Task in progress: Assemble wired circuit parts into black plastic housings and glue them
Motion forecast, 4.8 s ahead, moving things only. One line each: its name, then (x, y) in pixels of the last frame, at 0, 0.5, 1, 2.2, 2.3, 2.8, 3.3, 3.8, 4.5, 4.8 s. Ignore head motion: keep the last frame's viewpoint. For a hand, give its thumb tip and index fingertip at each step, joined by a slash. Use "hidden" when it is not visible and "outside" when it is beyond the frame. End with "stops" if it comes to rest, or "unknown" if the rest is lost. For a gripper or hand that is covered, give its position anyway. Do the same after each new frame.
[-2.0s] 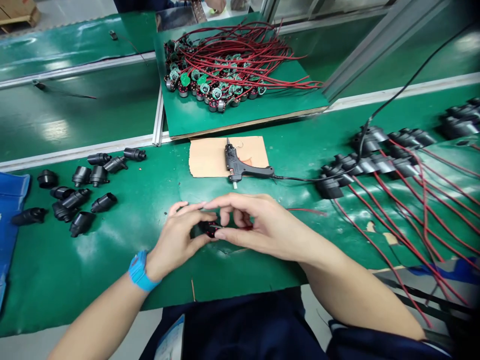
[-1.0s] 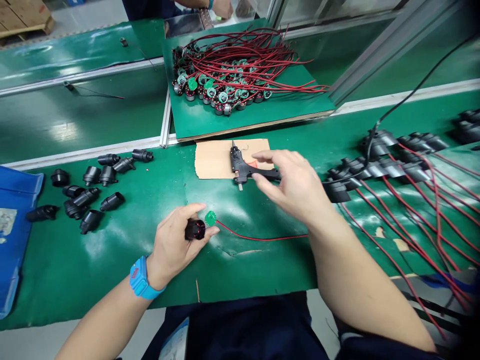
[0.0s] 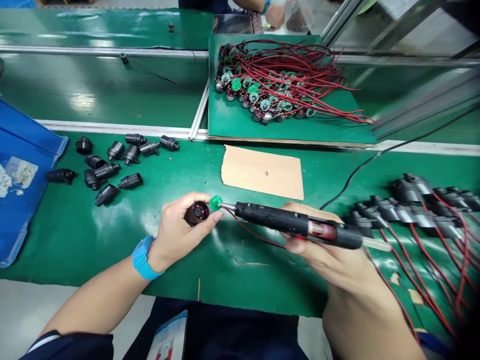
black hot glue gun: (296, 224) (285, 231) (272, 191) (269, 168) stops
black housing with wired circuit board: (197, 213) (197, 213) (193, 211) (222, 218) (223, 216) (218, 212) (218, 211) (266, 223) hidden hidden
black plastic housing: (131, 182) (131, 182) (131, 182) (131, 182) (131, 182) (131, 182) (131, 182) (131, 182) (131, 182) (155, 191)
left hand: (220, 211)/(212, 206) (217, 210)/(211, 208) (214, 210)/(208, 209) (228, 226)/(236, 206) (223, 224)/(236, 205) (224, 213)/(230, 201) (222, 214)/(215, 186) (235, 243)/(234, 193) (163, 192)/(158, 168) (160, 192)/(161, 184)
right hand: (281, 240)/(282, 235) (262, 240)/(279, 238) (272, 198)/(277, 189) (253, 231)/(238, 219) (247, 232)/(235, 218) (240, 225)/(233, 213) (228, 229)/(228, 218) (282, 241)/(272, 225) (373, 161)/(378, 153) (303, 125)/(296, 117)

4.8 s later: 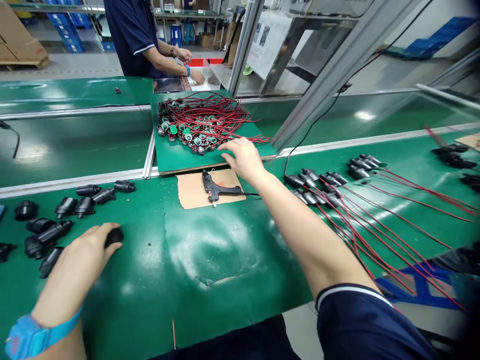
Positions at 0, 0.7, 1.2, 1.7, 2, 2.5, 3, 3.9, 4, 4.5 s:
black plastic housing: (113, 237) (136, 231) (137, 238) (155, 257) (161, 261) (176, 273) (184, 255) (181, 256) (182, 251) (185, 251)
green circuit part with coil and red wire: hidden (200, 155) (178, 171) (176, 246) (175, 252) (179, 258) (192, 239) (190, 243) (193, 240) (197, 242)
left hand: (118, 237)/(120, 228) (150, 233)/(154, 218) (161, 238)/(159, 226) (179, 267)/(177, 247) (181, 277)/(182, 250) (188, 292)/(194, 264) (191, 267)/(191, 248) (193, 267)/(188, 248) (193, 264)/(188, 248) (186, 259)/(196, 244)
right hand: (224, 154)/(219, 149) (202, 157)/(197, 153) (175, 174)/(177, 175) (173, 244)/(181, 241) (180, 241)/(175, 244) (188, 255)/(198, 260) (190, 266)/(194, 249) (198, 259)/(183, 241) (202, 254)/(185, 239) (186, 262)/(186, 238)

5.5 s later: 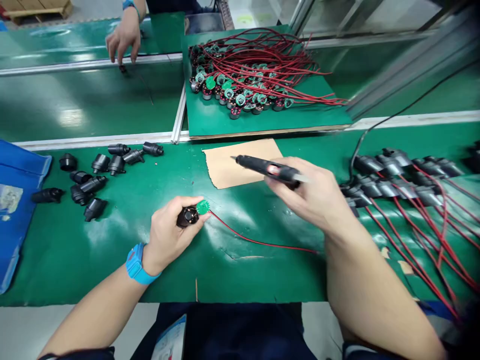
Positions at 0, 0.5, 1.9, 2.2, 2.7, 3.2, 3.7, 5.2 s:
black hot glue gun: (270, 170) (267, 205) (245, 174) stops
black plastic housing: (187, 216) (186, 215) (188, 222) (196, 222) (206, 223) (206, 220) (208, 218) (382, 180)
green circuit part with coil and red wire: (203, 207) (200, 205) (204, 212) (211, 211) (213, 216) (209, 218) (211, 216) (393, 185)
left hand: (207, 214)/(201, 201) (206, 212)/(198, 201) (210, 219)/(200, 205) (212, 224)/(209, 205) (220, 231)/(221, 210) (218, 229)/(222, 209) (218, 227)/(224, 207) (227, 246)/(230, 213)
right hand: (267, 179)/(264, 172) (248, 218)/(261, 216) (254, 183)/(246, 164) (217, 226)/(220, 223) (233, 220)/(218, 217) (236, 231)/(216, 224) (230, 230)/(218, 228) (372, 188)/(398, 181)

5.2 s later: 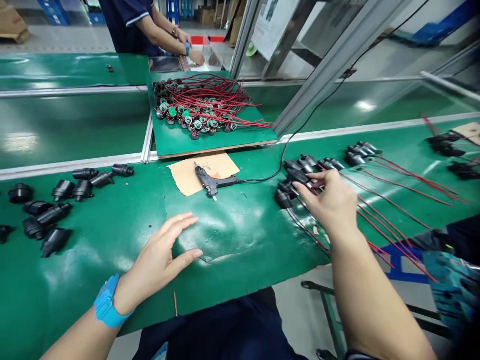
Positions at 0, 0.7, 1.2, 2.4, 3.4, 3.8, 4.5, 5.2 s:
black plastic housing: (123, 170) (123, 170) (149, 187) (172, 234) (180, 242) (189, 247) (194, 241) (200, 246)
green circuit part with coil and red wire: hidden hidden (198, 129) (188, 215) (192, 224) (200, 231) (207, 232) (208, 234)
left hand: (197, 249)/(197, 219) (116, 177)/(110, 160) (151, 194)/(144, 181) (176, 243)/(187, 223) (187, 266)/(199, 240) (195, 267)/(205, 240) (200, 256)/(211, 237) (202, 257)/(210, 246)
right hand: (294, 184)/(306, 178) (266, 181)/(266, 171) (201, 136)/(194, 128) (191, 222)/(178, 225) (198, 227)/(185, 226) (206, 235)/(188, 221) (194, 250)/(185, 220) (199, 250)/(185, 229)

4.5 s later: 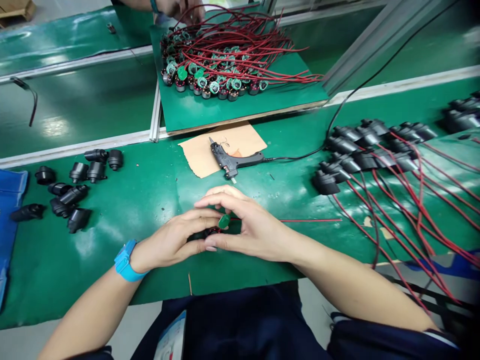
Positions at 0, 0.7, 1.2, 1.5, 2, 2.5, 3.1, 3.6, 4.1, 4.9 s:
black hot glue gun: (228, 162) (228, 162) (227, 162) (235, 165) (251, 203) (248, 202) (249, 209) (237, 165) (238, 155) (238, 155)
black plastic housing: (206, 233) (214, 239) (194, 221) (175, 215) (166, 213) (167, 217) (165, 219) (168, 220) (174, 224) (186, 212)
green circuit part with coil and red wire: (223, 222) (225, 223) (205, 205) (187, 198) (181, 195) (183, 199) (181, 201) (184, 202) (190, 207) (189, 208)
left hand: (214, 247)/(228, 227) (217, 248)/(227, 236) (210, 235)/(205, 221) (197, 213)/(186, 211) (186, 206)/(178, 211) (187, 207)/(180, 213) (188, 208)/(179, 216) (190, 212)/(183, 216) (198, 217)/(193, 214) (198, 215)/(202, 201)
right hand: (208, 242)/(197, 208) (213, 241)/(197, 217) (248, 166)/(236, 149) (240, 172)/(234, 156) (233, 219)/(234, 208) (227, 218)/(236, 210) (228, 222)/(242, 215) (240, 170)/(242, 161) (200, 205)/(196, 200) (211, 220)/(193, 215)

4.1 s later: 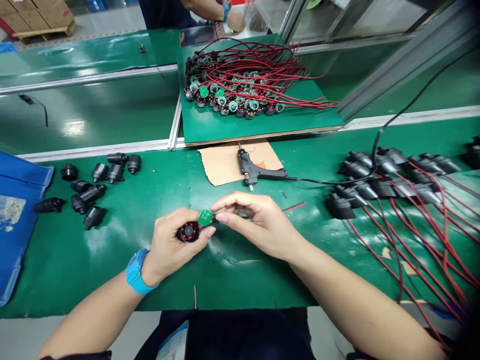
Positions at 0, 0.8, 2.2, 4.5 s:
black plastic housing: (188, 232) (202, 221) (200, 223) (219, 241)
green circuit part with coil and red wire: (205, 217) (204, 218) (201, 220) (226, 244)
left hand: (212, 228)/(208, 224) (212, 226)/(217, 212) (202, 221)/(210, 222) (229, 260)/(224, 209)
right hand: (218, 216)/(213, 211) (226, 232)/(209, 226) (216, 228)/(216, 232) unknown

